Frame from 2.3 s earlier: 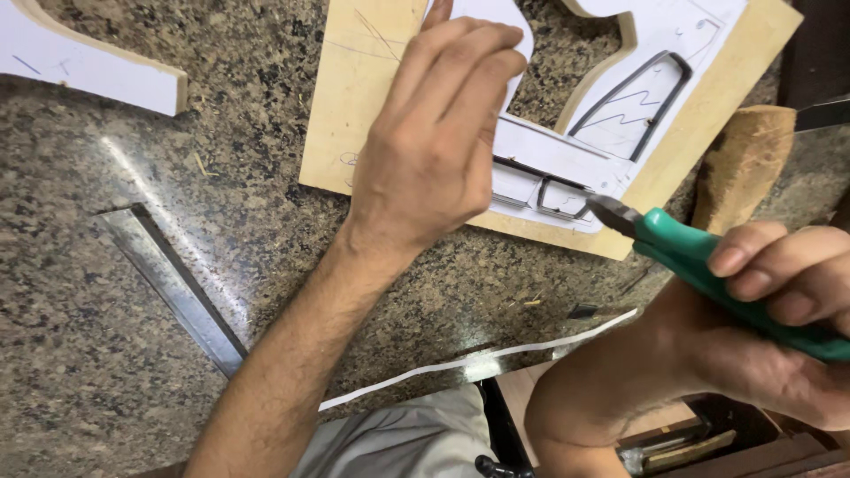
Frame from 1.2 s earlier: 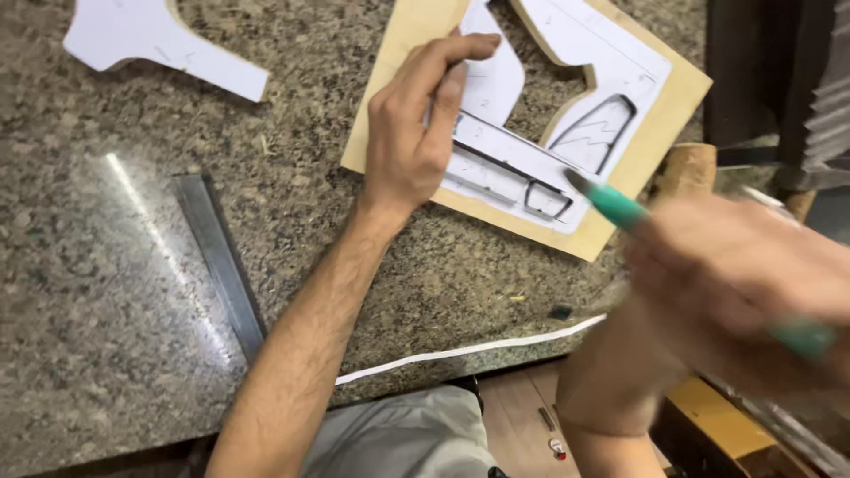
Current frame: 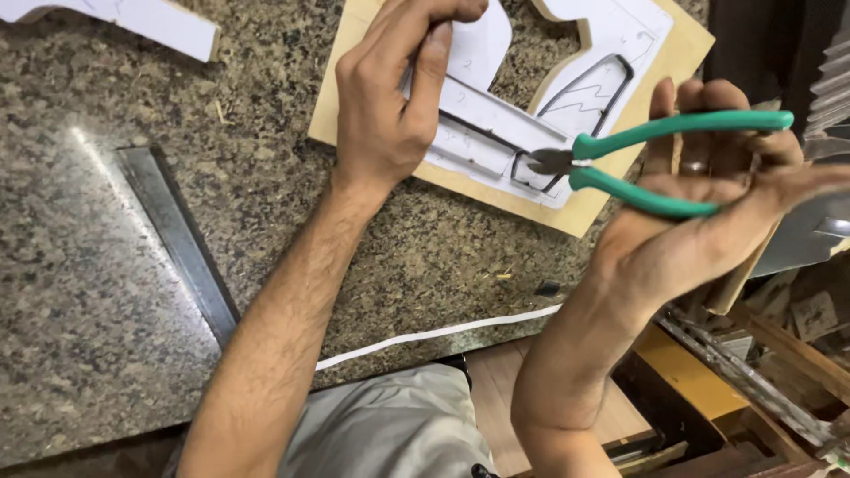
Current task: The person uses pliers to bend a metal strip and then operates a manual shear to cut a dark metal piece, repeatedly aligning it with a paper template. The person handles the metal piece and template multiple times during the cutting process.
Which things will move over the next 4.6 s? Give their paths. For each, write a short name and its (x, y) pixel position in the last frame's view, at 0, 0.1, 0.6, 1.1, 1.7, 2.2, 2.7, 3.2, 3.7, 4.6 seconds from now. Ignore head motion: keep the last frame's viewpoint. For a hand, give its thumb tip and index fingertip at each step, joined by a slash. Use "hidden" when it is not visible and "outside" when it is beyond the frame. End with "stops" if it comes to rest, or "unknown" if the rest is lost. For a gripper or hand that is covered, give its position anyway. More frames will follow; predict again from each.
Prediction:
green-handled pliers: (644, 162) (650, 169) (616, 185) (624, 166) (624, 156) (638, 172) (630, 194) (616, 197) (607, 208) (614, 216)
wooden die board with paper pattern and metal strips: (518, 77) (520, 78) (516, 75) (516, 54) (521, 48) (520, 68) (527, 55) (526, 53) (516, 61) (505, 77)
left hand: (442, 30)/(473, 14) (444, 28)/(474, 11) (449, 23)/(478, 6) outside (463, 11)/outside (460, 27)/(488, 15) (463, 18)/(485, 8) (463, 17)/(486, 4) (457, 24)/(484, 7) (444, 20)/(477, 8)
right hand: (822, 206)/(751, 151) (822, 221)/(781, 152) (750, 264)/(747, 189) (745, 184)/(740, 157) (730, 173)/(737, 152) (730, 175)/(801, 153) (726, 232)/(763, 181) (718, 261)/(669, 209) (725, 278)/(656, 211) (733, 280)/(653, 225)

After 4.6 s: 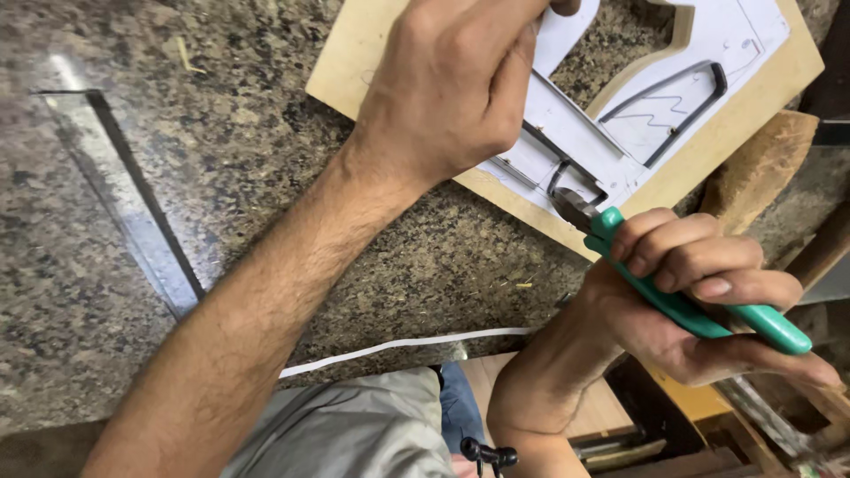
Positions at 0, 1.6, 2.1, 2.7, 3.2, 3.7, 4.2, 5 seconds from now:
green-handled pliers: (664, 270) (707, 291) (701, 270) (701, 267) (783, 257) (709, 127) (699, 118) (688, 110)
wooden die board with paper pattern and metal strips: (571, 86) (576, 95) (569, 95) (550, 62) (591, 59) (588, 46) (599, 20) outside
right hand: (793, 376)/(710, 292) (804, 289)/(752, 245) (759, 237)/(750, 205) (778, 235)/(754, 207) outside outside/(806, 35) outside/(747, 78) outside/(773, 83)

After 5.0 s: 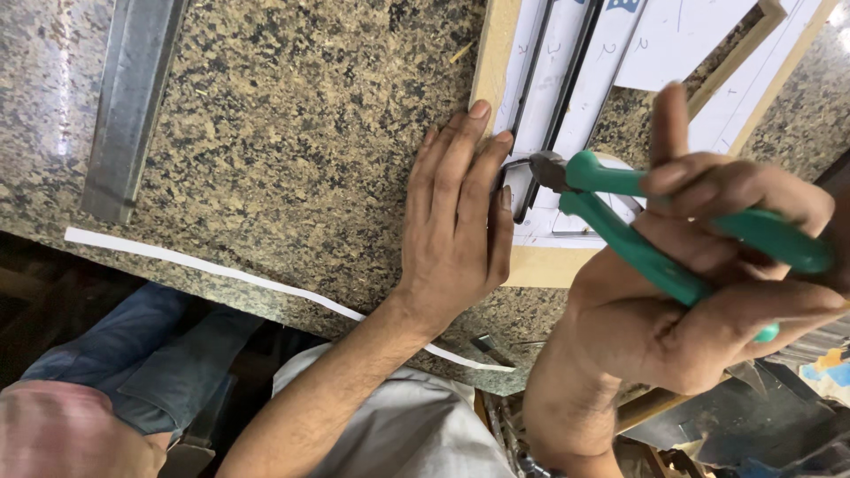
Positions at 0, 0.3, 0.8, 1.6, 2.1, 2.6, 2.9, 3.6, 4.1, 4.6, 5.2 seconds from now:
green-handled pliers: (657, 216) (600, 241) (658, 216) (713, 215) (701, 205) (667, 178) (675, 161) (672, 151) (752, 263) (712, 313) (682, 368)
wooden die board with paper pattern and metal strips: (631, 113) (626, 116) (624, 121) (623, 120) (634, 116) (638, 113) (635, 110) (628, 105) (622, 123) (623, 137) (630, 156)
left hand: (500, 190)/(498, 134) (498, 185)/(501, 131) (498, 191)/(494, 138) (500, 187)/(497, 135) (506, 186)/(502, 132) (510, 186)/(505, 129) (512, 184)/(505, 127) (509, 185)/(509, 133) (506, 183)/(502, 136) (536, 161)/(511, 108) (543, 160)/(537, 135)
right hand: (827, 317)/(721, 224) (746, 348)/(685, 282) (841, 295)/(810, 196) outside/(819, 200) outside/(837, 170) outside outside outside/(765, 115) outside outside/(829, 290) (734, 409)/(706, 335)

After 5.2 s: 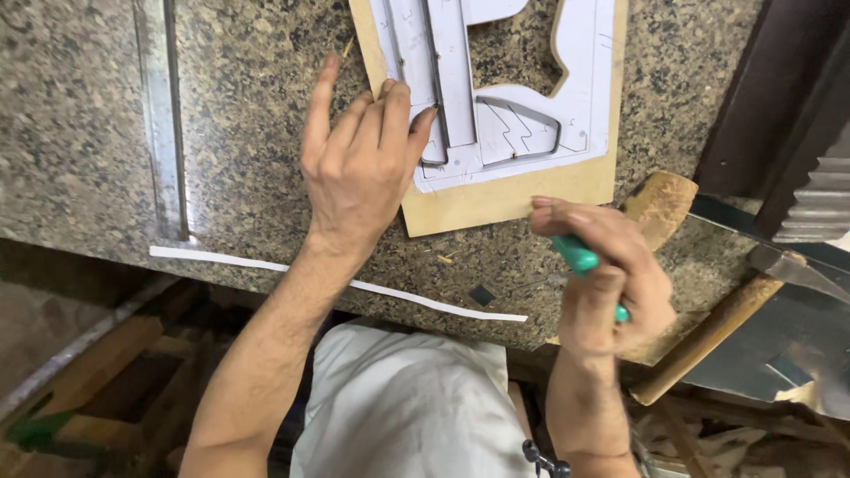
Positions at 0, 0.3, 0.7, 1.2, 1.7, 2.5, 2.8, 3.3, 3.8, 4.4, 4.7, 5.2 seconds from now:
green-handled pliers: (580, 262) (577, 255) (579, 251) (618, 311) (608, 346) (570, 324) (556, 308) (555, 288) (521, 268) stops
wooden die board with paper pattern and metal strips: (498, 80) (502, 82) (487, 75) (484, 66) (501, 68) (484, 51) (489, 45) (484, 48) (479, 49) (471, 37) (470, 37) (487, 31)
hammer with wooden handle: (720, 325) (720, 325) (720, 325) (720, 325) (720, 325) (720, 325) (720, 325) (720, 325) (720, 325) (762, 343) (566, 380) (429, 286)
left hand: (422, 110)/(398, 87) (399, 87)/(390, 72) (418, 109)/(405, 91) (419, 118)/(420, 104) (427, 129)/(435, 112) (424, 132)/(418, 103) (417, 132)/(418, 104) (435, 216)/(422, 160) (422, 256)/(406, 168) (421, 229)/(435, 166) (344, 147)/(352, 114) (332, 129)/(333, 84)
right hand: (613, 279)/(578, 215) (608, 272)/(571, 214) (625, 282)/(577, 221) (728, 362)/(665, 315) (711, 399)/(657, 344) (643, 375)/(596, 324) (588, 325)/(573, 302) (579, 288)/(571, 271) (663, 295)/(692, 289) (735, 361)/(728, 362) (495, 399)/(575, 390) (357, 303)/(425, 311)

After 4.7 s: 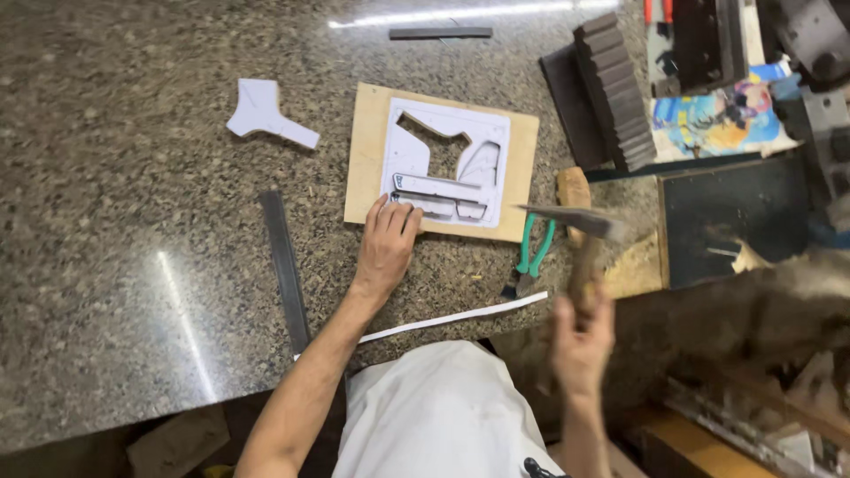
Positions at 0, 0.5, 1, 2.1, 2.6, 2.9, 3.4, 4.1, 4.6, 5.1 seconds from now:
wooden die board with paper pattern and metal strips: (442, 163) (448, 159) (448, 157) (436, 159) (428, 157) (420, 158) (429, 163) (429, 163) (432, 151) (477, 126)
hammer with wooden handle: (586, 266) (495, 244) (462, 224) (534, 229) (595, 227) (677, 229) (674, 220) stops
left hand: (417, 229)/(416, 210) (406, 227)/(401, 204) (396, 223)/(396, 203) (386, 238)/(404, 203) (386, 241)/(395, 203) (360, 226)/(379, 196) (439, 253)/(435, 230) (448, 232)/(445, 214) (419, 212)/(429, 192) (452, 166)/(441, 160)
right hand: (562, 298)/(594, 268) (467, 273)/(497, 242) (455, 262)/(481, 228) (515, 259)/(547, 225) (583, 264)/(618, 234) (675, 256)/(702, 234) (603, 237)/(610, 216) (555, 249)/(560, 228) (552, 255)/(555, 232) (586, 240)/(590, 220)

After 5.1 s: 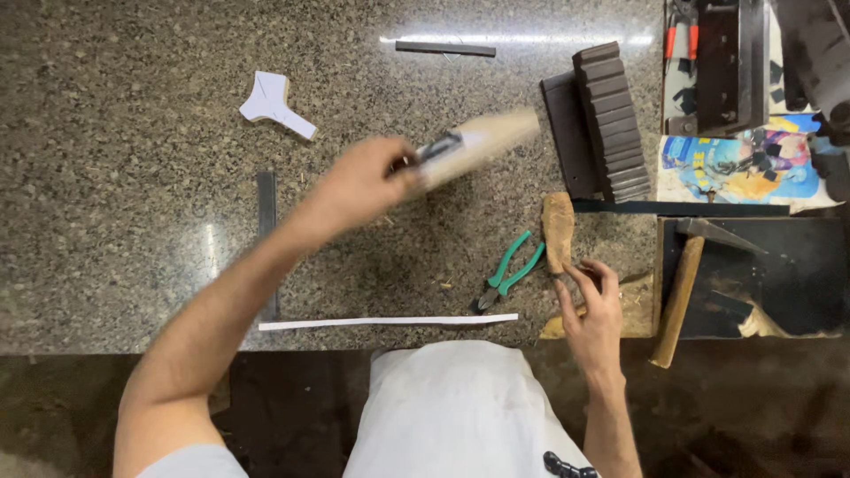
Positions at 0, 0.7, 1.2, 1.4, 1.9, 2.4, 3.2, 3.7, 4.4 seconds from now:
green-handled pliers: (510, 272) (510, 272) (510, 272) (510, 272) (510, 272) (510, 272) (509, 231) (537, 197) (537, 197)
wooden die board with paper pattern and metal strips: (458, 149) (363, 122) (425, 112) (436, 204) (404, 150) stops
hammer with wooden handle: (681, 289) (681, 289) (681, 289) (681, 289) (681, 289) (681, 289) (681, 289) (681, 289) (737, 305)
Y-shaped wooden template with white paper: (272, 104) (272, 104) (272, 104) (272, 104) (272, 104) (259, 86) (327, 189) (435, 263) (531, 268)
worn wooden-handled tool: (558, 232) (558, 232) (558, 232) (558, 232) (558, 232) (546, 205) (533, 174) (549, 136) (549, 136)
left hand: (411, 184)/(405, 176) (345, 94)/(319, 94) (406, 151)/(383, 118) (469, 234)/(461, 186) (383, 179)/(371, 143) (270, 108)/(282, 88) (333, 207)/(341, 189) (432, 283)/(455, 273) (536, 284)/(538, 263)
right hand: (557, 286)/(566, 266) (564, 286)/(574, 263) (559, 289)/(568, 268) (561, 287)/(569, 266) (560, 284)/(568, 262) (528, 253)/(537, 235) (498, 244)/(521, 220) (531, 227)/(545, 214) (729, 332)/(758, 319)

